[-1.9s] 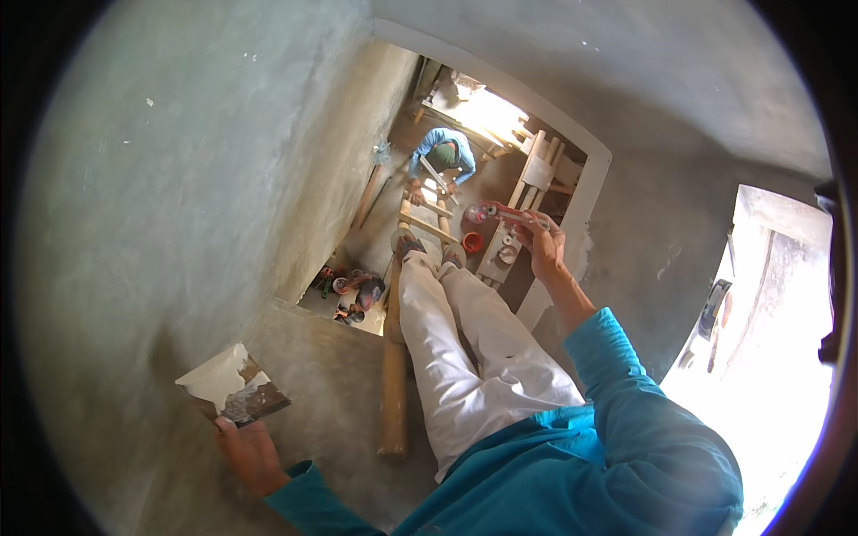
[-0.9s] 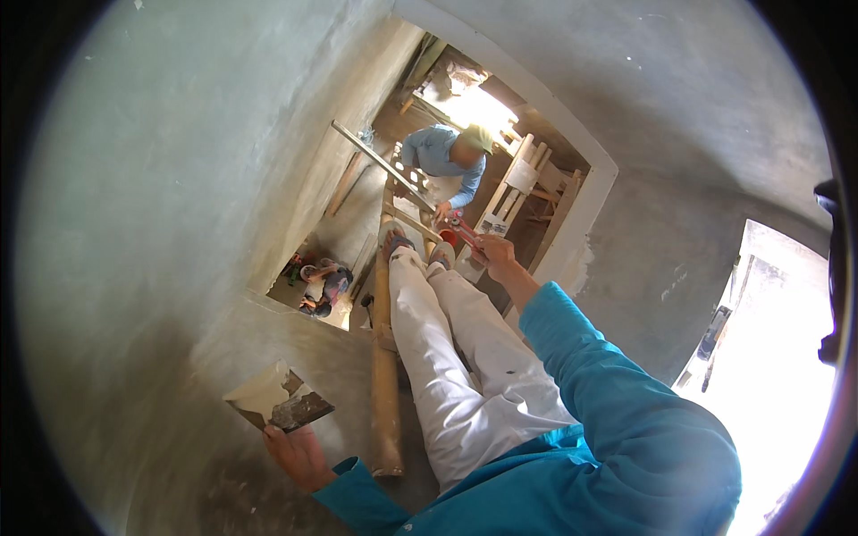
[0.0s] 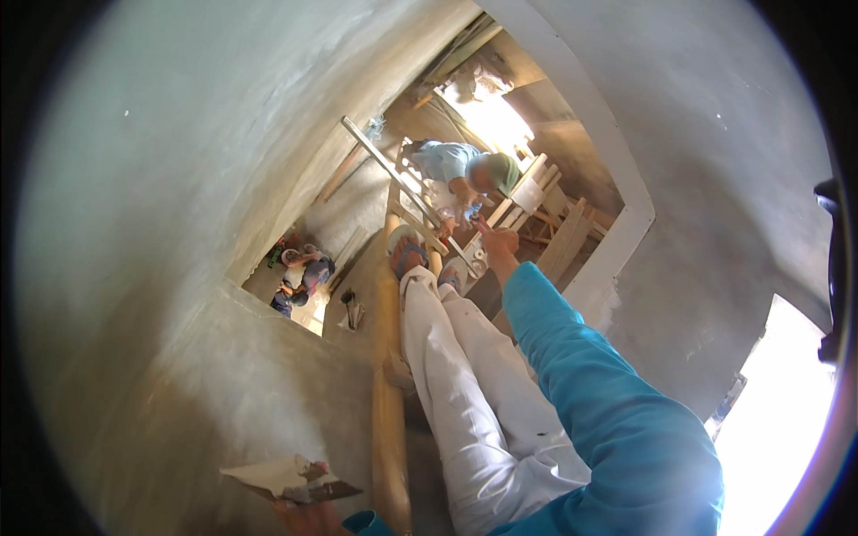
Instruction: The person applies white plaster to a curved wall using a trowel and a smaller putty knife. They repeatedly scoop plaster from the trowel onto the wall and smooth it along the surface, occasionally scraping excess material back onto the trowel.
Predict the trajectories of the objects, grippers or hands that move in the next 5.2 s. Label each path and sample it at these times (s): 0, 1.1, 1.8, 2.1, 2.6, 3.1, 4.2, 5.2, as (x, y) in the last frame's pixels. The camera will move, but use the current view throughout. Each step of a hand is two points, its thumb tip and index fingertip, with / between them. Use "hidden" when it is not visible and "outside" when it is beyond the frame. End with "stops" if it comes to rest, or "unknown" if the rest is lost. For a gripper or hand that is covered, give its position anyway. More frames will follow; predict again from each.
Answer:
wide rectangular plastering trowel: (292, 481) (340, 503) hidden hidden hidden hidden hidden hidden
small putty knife: hidden hidden (766, 484) (746, 440) (741, 420) hidden hidden hidden
left hand: (275, 502)/(266, 463) outside/(310, 523) unknown
right hand: (484, 229)/(488, 231) (477, 495)/(426, 464) outside (740, 417)/(740, 415) (724, 422)/(722, 420) outside unknown

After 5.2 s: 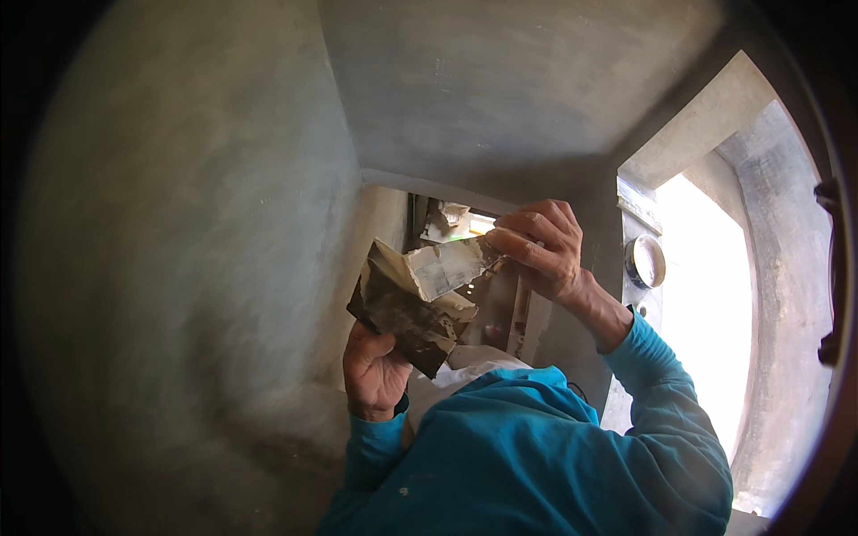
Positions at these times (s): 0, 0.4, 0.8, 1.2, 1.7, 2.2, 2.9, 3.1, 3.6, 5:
wide rectangular plastering trowel: (409, 308) (420, 320) (372, 313) (375, 312) (385, 295) (350, 286) (546, 76) (500, 24) outside hidden
small putty knife: (459, 263) (531, 262) (679, 266) (655, 272) (665, 284) (665, 284) (665, 284) (665, 284) (665, 284) hidden
left hand: (383, 343)/(386, 282) (390, 354)/(392, 296) (353, 343)/(356, 299) (355, 335)/(361, 300) (383, 332)/(383, 299) (366, 318)/(371, 299) (86, 371)/(64, 394) (72, 355)/(53, 365) (71, 349)/(49, 363) unknown
right hand: (502, 252)/(490, 238) (555, 255)/(549, 243) (670, 291)/(679, 281) (651, 284)/(655, 284) (455, 337)/(449, 298) (379, 314)/(367, 295) (569, 104)/(562, 100) (541, 43)/(523, 36) outside unknown

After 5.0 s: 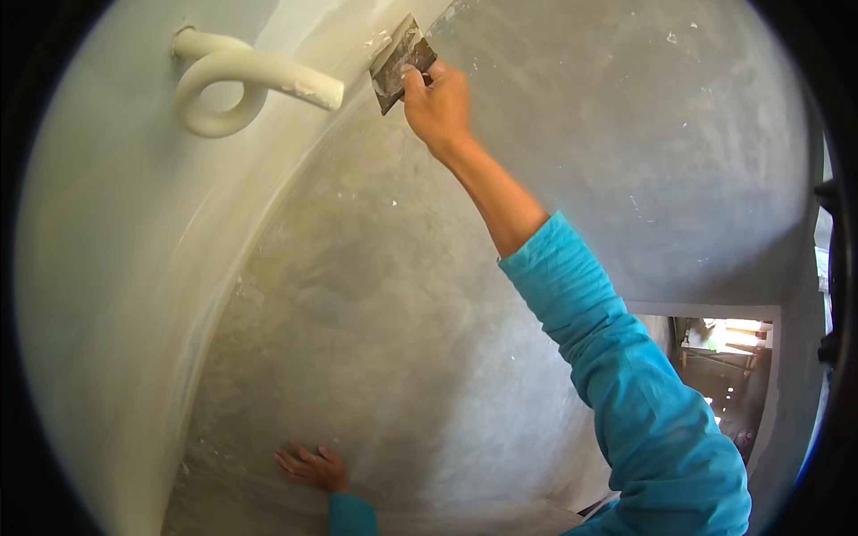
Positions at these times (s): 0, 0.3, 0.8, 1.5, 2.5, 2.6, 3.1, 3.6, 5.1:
wide rectangular plastering trowel: (401, 63) (308, 157) (368, 114) (267, 198) (360, 115) (321, 157) (287, 268) hidden (209, 405)
right hand: (408, 70)/(403, 78) (335, 181)/(329, 162) (369, 121)/(363, 126) (283, 185)/(293, 140) (369, 128)/(362, 127) (333, 191)/(327, 178) (296, 303)/(285, 278) (247, 518)/(230, 494) (237, 403)/(218, 375)

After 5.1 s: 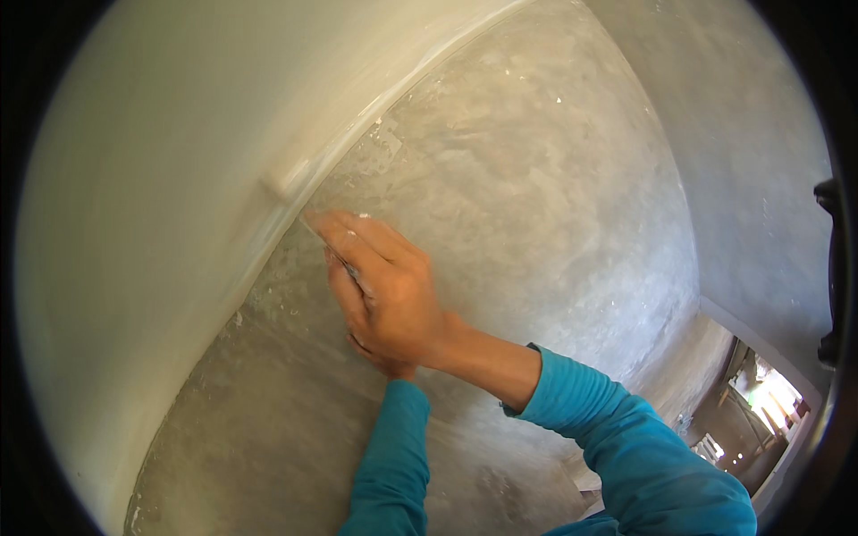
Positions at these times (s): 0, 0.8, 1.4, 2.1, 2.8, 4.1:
wide rectangular plastering trowel: (316, 230) (289, 285) (380, 163) (323, 202) hidden (304, 302)
right hand: (353, 237)/(346, 194) (313, 341)/(304, 313) (380, 216)/(375, 187) (331, 239)/(330, 214) (270, 367)/(254, 339) (315, 281)/(307, 283)

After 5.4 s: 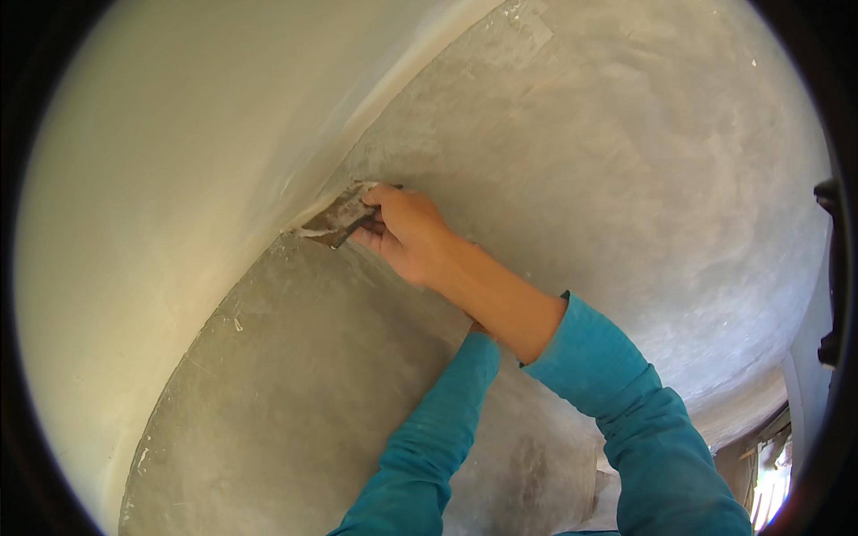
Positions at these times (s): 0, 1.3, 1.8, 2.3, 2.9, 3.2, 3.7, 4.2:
wide rectangular plastering trowel: (345, 214) (331, 229) (308, 218) (314, 247) (331, 215) (388, 185) (355, 210) (315, 229)
left hand: (517, 278)/(484, 251) (512, 274)/(474, 247) (520, 275)/(488, 249) (508, 272)/(482, 246) (501, 281)/(467, 259) stops
right hand: (365, 192)/(356, 196) (351, 212)/(345, 214) (326, 201)/(324, 199) (333, 230)/(326, 231) (360, 191)/(351, 195) (407, 181)/(394, 181) (369, 206)/(359, 204) (340, 205)/(335, 209)

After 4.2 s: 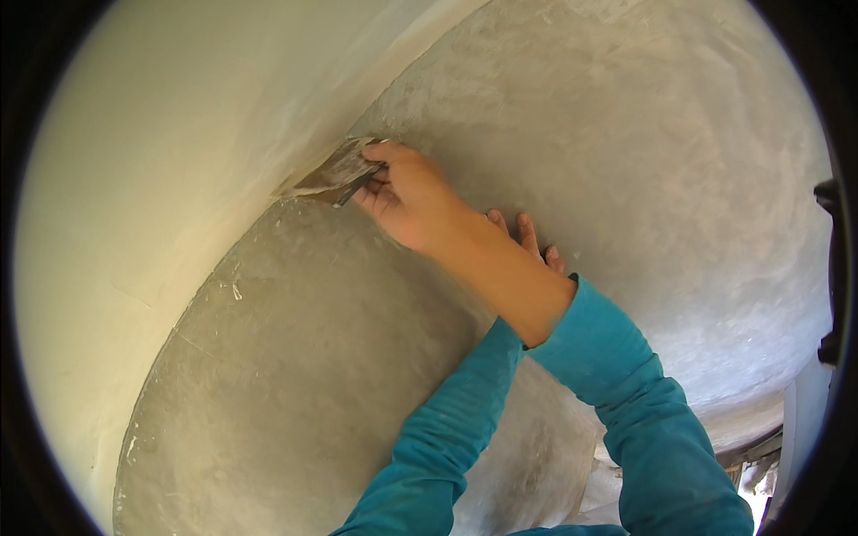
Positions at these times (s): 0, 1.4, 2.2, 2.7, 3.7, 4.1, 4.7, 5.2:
wide rectangular plastering trowel: (335, 172) (312, 193) (437, 122) (378, 136) (531, 179) (342, 190) (372, 136) (335, 182)
right hand: (369, 144)/(361, 149) (349, 166)/(343, 171) (501, 87)/(493, 89) (431, 98)/(422, 110) (565, 160)/(542, 159) (371, 169)/(359, 172) (415, 110)/(402, 114) (359, 164)/(350, 164)

